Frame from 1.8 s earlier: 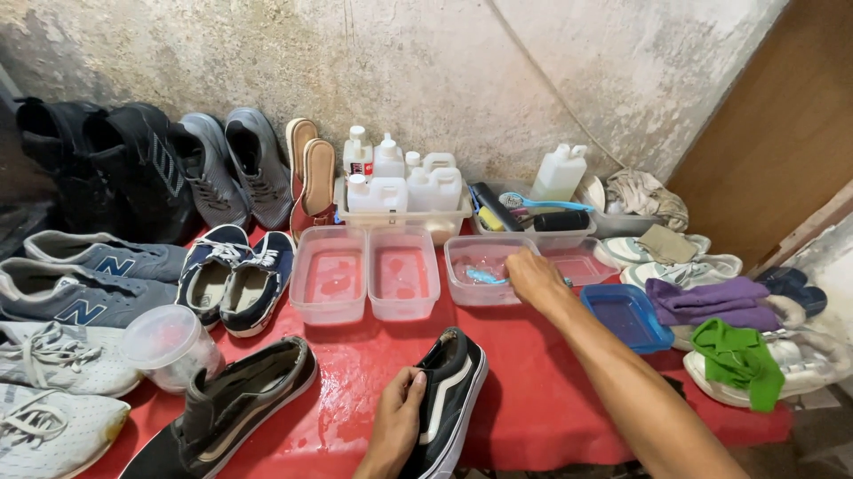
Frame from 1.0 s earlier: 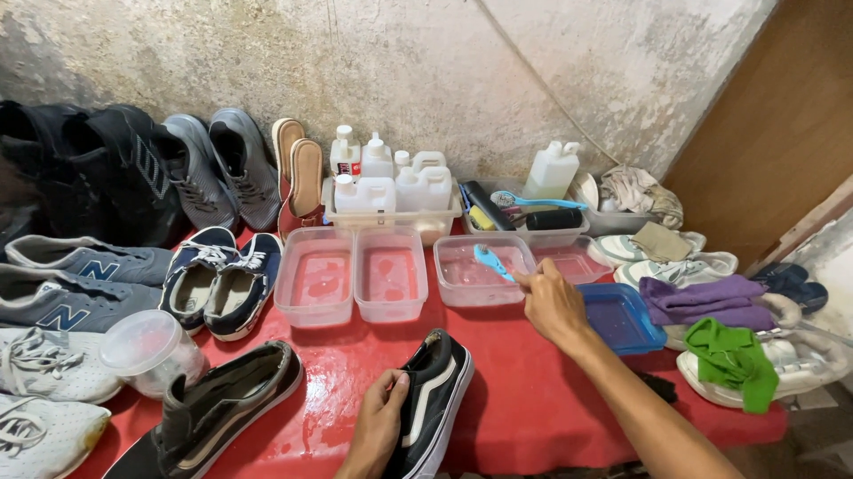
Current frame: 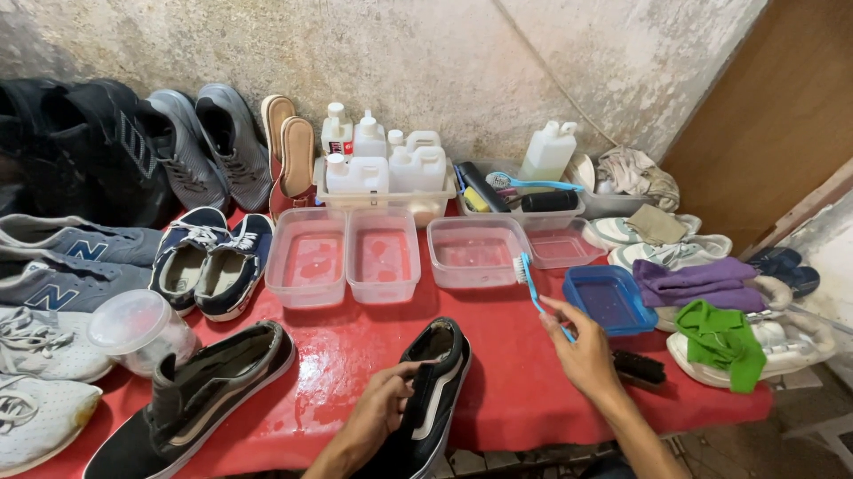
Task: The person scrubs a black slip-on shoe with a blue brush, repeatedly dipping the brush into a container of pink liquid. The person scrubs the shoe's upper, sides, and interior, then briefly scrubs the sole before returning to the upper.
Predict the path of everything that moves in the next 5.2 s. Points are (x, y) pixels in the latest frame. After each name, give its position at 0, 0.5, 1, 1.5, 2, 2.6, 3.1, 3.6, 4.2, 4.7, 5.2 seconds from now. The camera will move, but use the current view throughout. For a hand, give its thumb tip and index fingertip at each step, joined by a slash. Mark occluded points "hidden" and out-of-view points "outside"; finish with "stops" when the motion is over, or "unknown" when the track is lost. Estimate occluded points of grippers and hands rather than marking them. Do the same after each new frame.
blue long-handled brush: (537, 301) (540, 346) (546, 350) (567, 373) (577, 384) (418, 271) (406, 261) (448, 384) (440, 406) (435, 409) (443, 432)
left hand: (410, 394)/(438, 366) (427, 381)/(442, 363) (422, 395)/(428, 392) (391, 397)/(418, 389) (386, 378)/(419, 387) (399, 389)/(421, 391) (393, 397)/(418, 397) (409, 388)/(419, 392) (380, 376)/(416, 387) (379, 375)/(415, 383) (411, 397)/(416, 393)
right hand: (544, 316)/(539, 300) (538, 357)/(539, 337) (546, 361)/(543, 341) (562, 382)/(562, 361) (572, 389)/(576, 371) (430, 281)/(414, 262) (425, 265)/(395, 256) (454, 401)/(439, 355) (459, 446)/(438, 394) (452, 443)/(433, 398) (452, 468)/(441, 423)

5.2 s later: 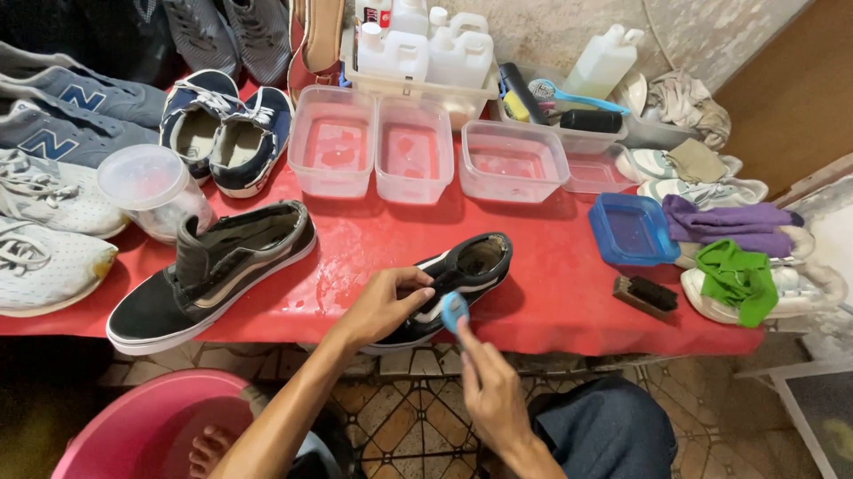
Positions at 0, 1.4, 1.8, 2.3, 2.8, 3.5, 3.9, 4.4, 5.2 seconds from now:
blue long-handled brush: (460, 326) (430, 342) (476, 303) (438, 172) (427, 131) (446, 310) (438, 309) (431, 330) (438, 330)
left hand: (434, 291)/(437, 288) (433, 287)/(431, 294) (431, 285)/(436, 289) (430, 280)/(433, 286) (427, 279)/(430, 286) (408, 265)/(434, 278) (400, 264)/(430, 283) (432, 282)/(437, 279) (432, 276)/(433, 284)
right hand: (465, 358)/(460, 318) (452, 377)/(431, 332) (492, 329)/(481, 290) (449, 186)/(440, 166) (452, 142)/(440, 143) (468, 347)/(448, 304) (464, 352)/(440, 304) (450, 362)/(434, 326) (454, 360)/(442, 326)

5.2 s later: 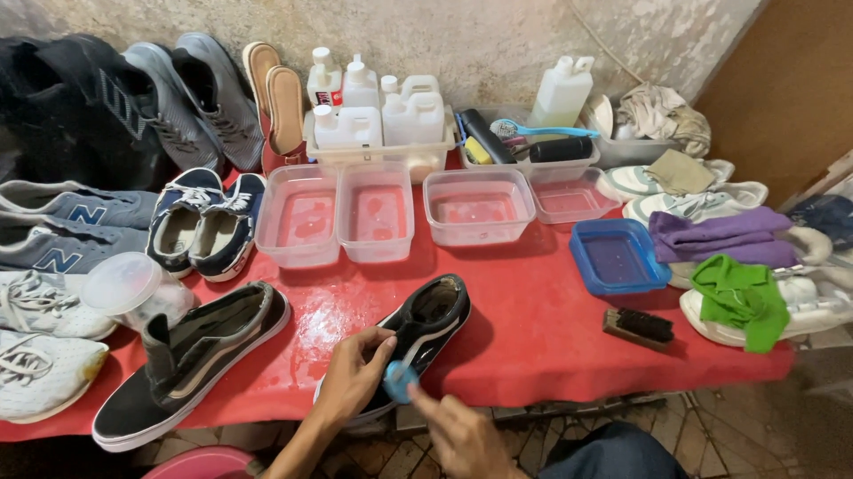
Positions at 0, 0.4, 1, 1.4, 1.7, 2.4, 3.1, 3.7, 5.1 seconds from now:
blue long-handled brush: (411, 391) (452, 364) (431, 369) (420, 391) (437, 376) (411, 408) (418, 384) (405, 391) (392, 206)
right hand: (431, 422)/(412, 388) (457, 382)/(449, 350) (444, 400)/(435, 364) (435, 419)/(422, 385) (446, 400)/(439, 366) (433, 433)/(414, 401) (437, 414)/(421, 380) (433, 419)/(409, 385) (415, 208)/(409, 212)

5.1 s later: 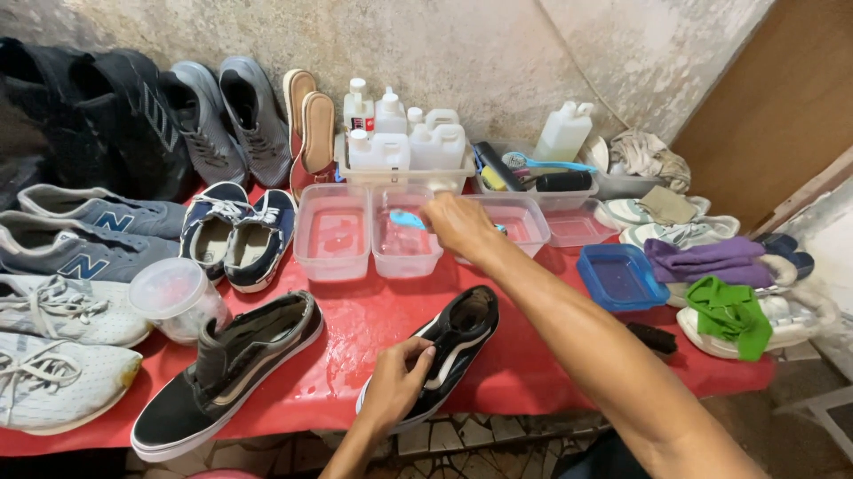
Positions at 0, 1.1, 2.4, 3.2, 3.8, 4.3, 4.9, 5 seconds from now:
blue long-handled brush: (429, 224) (495, 363) (484, 357) (502, 356) (486, 371) (495, 354) (491, 371) (477, 387)
left hand: (431, 349)/(438, 359) (461, 335)/(451, 350) (448, 333)/(443, 353) stops
right hand: (450, 226)/(446, 229) (495, 385)/(490, 350) (488, 385)/(483, 349) (502, 364)/(500, 333) (486, 384)/(482, 346) (496, 372)/(492, 335) (493, 379)/(486, 354) (480, 402)/(472, 368)

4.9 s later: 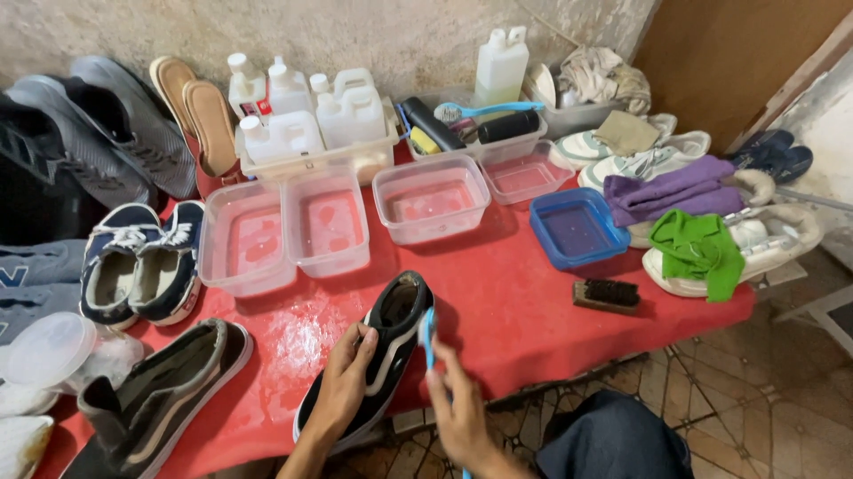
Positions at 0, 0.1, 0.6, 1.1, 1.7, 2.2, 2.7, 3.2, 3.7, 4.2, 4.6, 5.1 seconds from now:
blue long-handled brush: (431, 362) (415, 383) (422, 372) (435, 348) (435, 351) (395, 384) (398, 385) (427, 356) (418, 371) (405, 394) (413, 374) (432, 341)
left hand: (374, 332)/(374, 353) (375, 329)/(372, 352) (374, 328)/(373, 349) (373, 331)/(373, 350) (372, 330)/(374, 348) (374, 331)/(374, 348) (377, 332)/(372, 348) (373, 329)/(375, 348) (372, 328)/(375, 342) (370, 325)/(371, 341) (369, 328)/(371, 344) (381, 331)/(388, 328)
right hand: (431, 372)/(425, 343) (419, 399)/(410, 362) (422, 386)/(419, 351) (434, 358)/(437, 324) (436, 361)/(437, 328) (407, 414)/(393, 375) (411, 416)/(393, 380) (429, 372)/(427, 339) (422, 388)/(417, 352) (412, 417)/(404, 376) (417, 391)/(408, 355) (424, 347)/(433, 309)

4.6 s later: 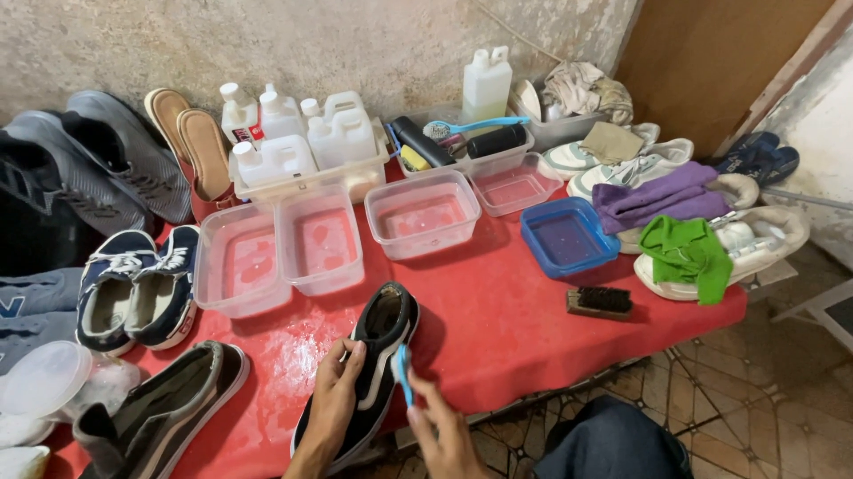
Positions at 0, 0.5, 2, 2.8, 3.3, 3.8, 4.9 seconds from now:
blue long-handled brush: (408, 391) (425, 357) (370, 296) (382, 400) (370, 402) (403, 382) (416, 380)
left hand: (363, 345)/(365, 362) (375, 348)/(382, 345) (356, 366)/(367, 362) (329, 361)/(364, 366) (324, 370)/(360, 361) (335, 373)/(369, 367) (360, 369)/(367, 374)
right hand: (412, 408)/(403, 372) (417, 363)/(425, 324) (379, 306)/(360, 271) (415, 430)/(384, 396) (402, 431)/(371, 398) (419, 405)/(403, 370) (427, 398)/(411, 367)

